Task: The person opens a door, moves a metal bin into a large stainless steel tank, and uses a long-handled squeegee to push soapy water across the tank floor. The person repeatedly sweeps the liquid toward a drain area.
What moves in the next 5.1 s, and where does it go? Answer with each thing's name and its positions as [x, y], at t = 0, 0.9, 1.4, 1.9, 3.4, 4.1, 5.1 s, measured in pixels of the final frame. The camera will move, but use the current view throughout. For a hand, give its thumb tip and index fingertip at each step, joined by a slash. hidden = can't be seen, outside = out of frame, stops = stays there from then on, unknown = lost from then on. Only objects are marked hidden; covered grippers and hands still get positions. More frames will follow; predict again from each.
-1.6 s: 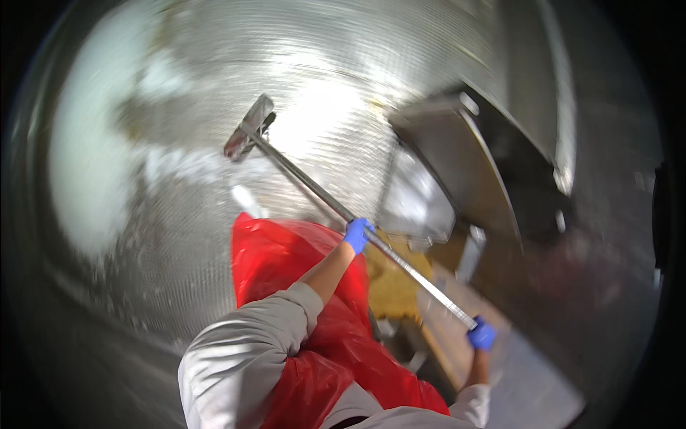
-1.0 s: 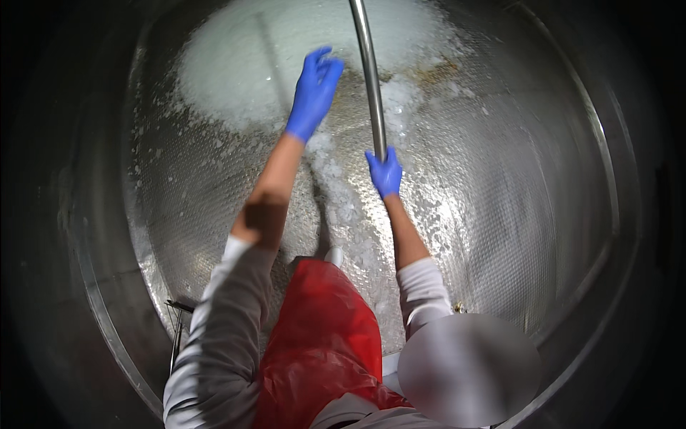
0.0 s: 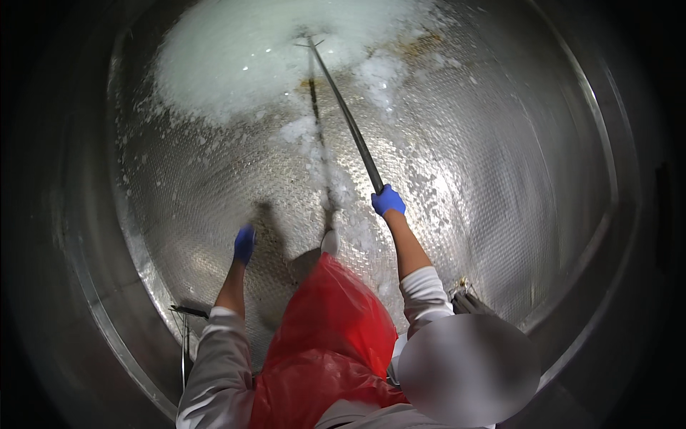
long-handled metal squeegee: [347, 113] [425, 348] [434, 413] [406, 382] [353, 185] [425, 353] [405, 380]
left hand: [252, 231]/[253, 230] [421, 307]/[415, 309] [432, 399]/[432, 402] [411, 383]/[411, 382] [269, 284]/[266, 280] [422, 319]/[415, 318] [408, 381]/[407, 381]
right hand: [374, 195]/[384, 193] [433, 424]/[438, 425] outside outside [391, 269]/[400, 267] outside/[435, 428] outside

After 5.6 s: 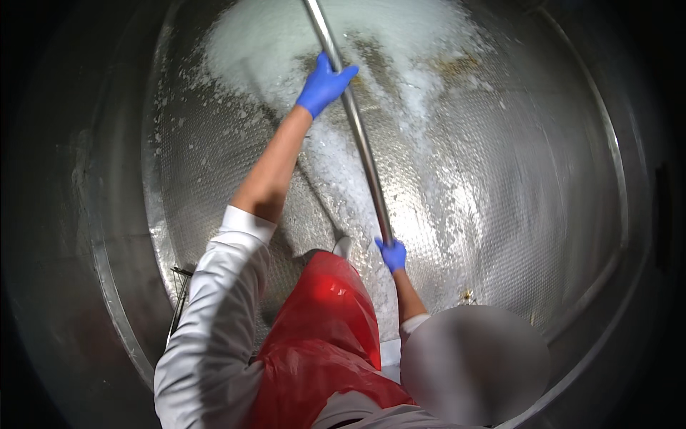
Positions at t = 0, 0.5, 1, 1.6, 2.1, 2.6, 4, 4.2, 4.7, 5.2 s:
long-handled metal squeegee: [345, 86] [304, 60] [318, 96] [388, 194] [408, 340] [409, 420] [291, 80] [280, 90] [324, 131] [396, 247]
left hand: [354, 73]/[330, 59] [270, 286]/[266, 280] [268, 306]/[269, 311] [356, 209]/[356, 207] [408, 302]/[404, 304] [410, 406]/[409, 407] [286, 146]/[285, 144] [272, 274]/[273, 276] [259, 262]/[260, 263] [369, 236]/[365, 238]
right hand: [375, 242]/[384, 248] [315, 110]/[327, 117] [331, 158]/[338, 166] [411, 290]/[422, 293] outside outside [308, 154]/[321, 159] [299, 137]/[309, 146] [364, 198]/[374, 204] [424, 344]/[429, 345]

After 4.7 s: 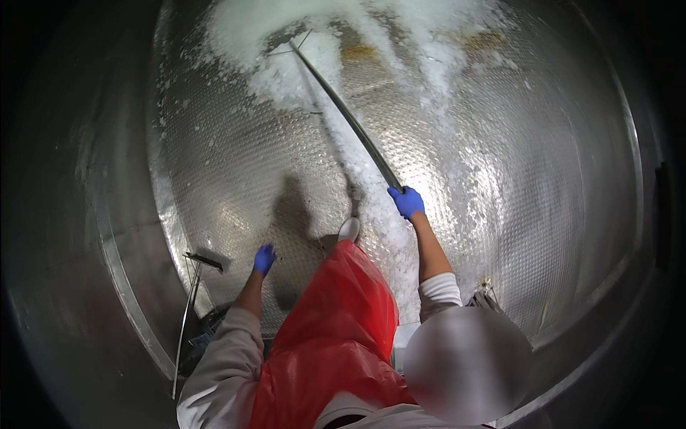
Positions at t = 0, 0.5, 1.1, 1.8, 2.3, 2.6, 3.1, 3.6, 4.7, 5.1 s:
long-handled metal squeegee: [346, 113] [422, 249] [429, 379] [414, 397] [353, 277] [338, 272] [390, 357] [413, 418] [366, 260] [394, 255]
left hand: [274, 252]/[275, 252] [393, 229]/[388, 230] [431, 346]/[430, 346] [417, 384]/[417, 386] [341, 222]/[341, 227] [314, 211]/[314, 216] [368, 299]/[368, 304] [410, 385]/[408, 388] [346, 217]/[347, 224] [376, 217]/[375, 222]
right hand: [390, 191]/[400, 196] [440, 350]/[445, 350] outside outside [389, 366]/[393, 365] [383, 359]/[389, 346] [434, 416]/[429, 419] outside [415, 326]/[417, 322] [443, 314]/[443, 312]

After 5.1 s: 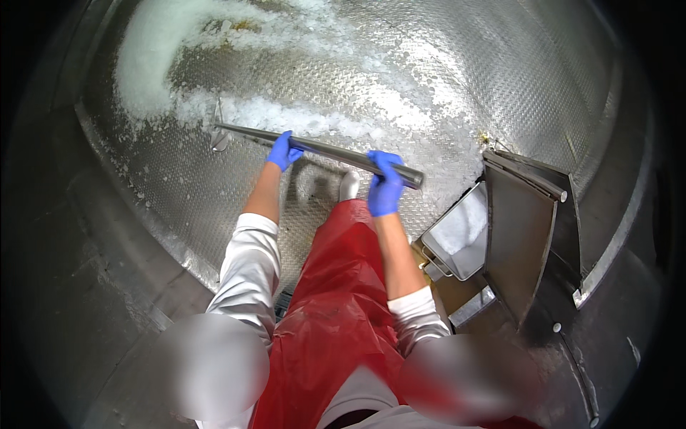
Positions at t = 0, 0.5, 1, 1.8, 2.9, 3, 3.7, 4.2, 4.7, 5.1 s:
long-handled metal squeegee: [309, 145] [444, 216] [511, 292] [463, 242] outside outside outside [286, 48] [291, 67] [280, 9]
left hand: [290, 131]/[296, 136] [397, 171]/[397, 178] [492, 258]/[489, 263] [461, 234]/[459, 232] [201, 86]/[202, 85] [246, 190]/[251, 192] [235, 96]/[237, 96] [290, 40]/[297, 48] [308, 69]/[306, 72] [298, 20]/[298, 24]
right hand: [380, 159]/[380, 158] [533, 286]/[530, 286] [553, 373]/[549, 376] [537, 355]/[545, 355] outside outside [283, 16]/[296, 14] [348, 108]/[365, 106] [363, 167]/[372, 166] [301, 61]/[316, 60]

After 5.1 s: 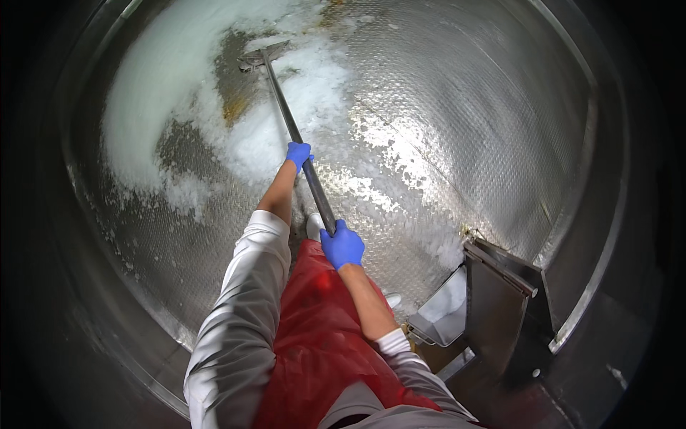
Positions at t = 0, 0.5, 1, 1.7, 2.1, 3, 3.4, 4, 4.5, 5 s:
long-handled metal squeegee: [297, 142] [367, 223] [435, 309] [495, 374] [492, 385] [316, 240] [376, 287] [461, 354] [491, 386] [429, 380]
left hand: [311, 146]/[309, 149] [353, 188]/[353, 190] [408, 260]/[409, 263] [476, 336]/[475, 339] [482, 363]/[482, 365] [305, 206]/[306, 211] [360, 253]/[358, 257] [431, 309]/[430, 313] [482, 360]/[482, 362] [403, 339]/[405, 343]
right hand: [327, 233]/[340, 229] [419, 339]/[431, 324] [467, 370]/[470, 361] [525, 425]/[521, 427] outside [359, 292]/[364, 285] [422, 340]/[427, 338] [501, 399]/[500, 398] outside [477, 426]/[477, 425]

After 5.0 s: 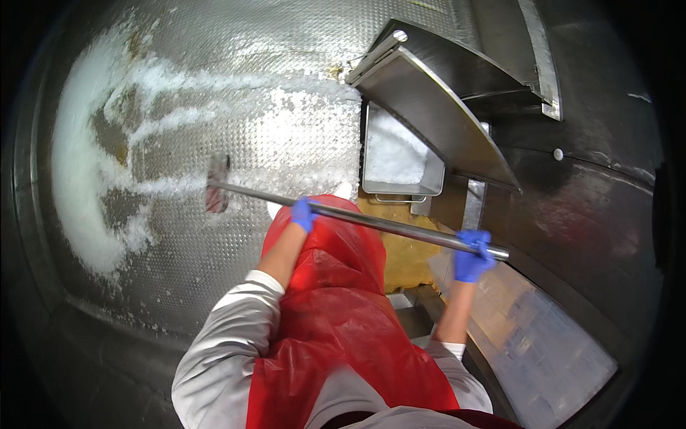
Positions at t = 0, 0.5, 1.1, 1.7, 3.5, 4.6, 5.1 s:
long-handled metal squeegee: [343, 216] [272, 226] [440, 214] [350, 229] [66, 225] [106, 193] [180, 178]
left hand: [305, 196]/[312, 199] [235, 214]/[240, 217] [412, 192]/[416, 194] [305, 198]/[310, 199] [191, 273]/[195, 275] [120, 196]/[129, 194] [183, 168]/[189, 168]
right hand: [483, 245]/[483, 244] [331, 229]/[338, 230] [572, 263]/[571, 263] [489, 284]/[484, 268] [87, 216]/[92, 206] [130, 179]/[139, 166] [231, 202]/[250, 189]

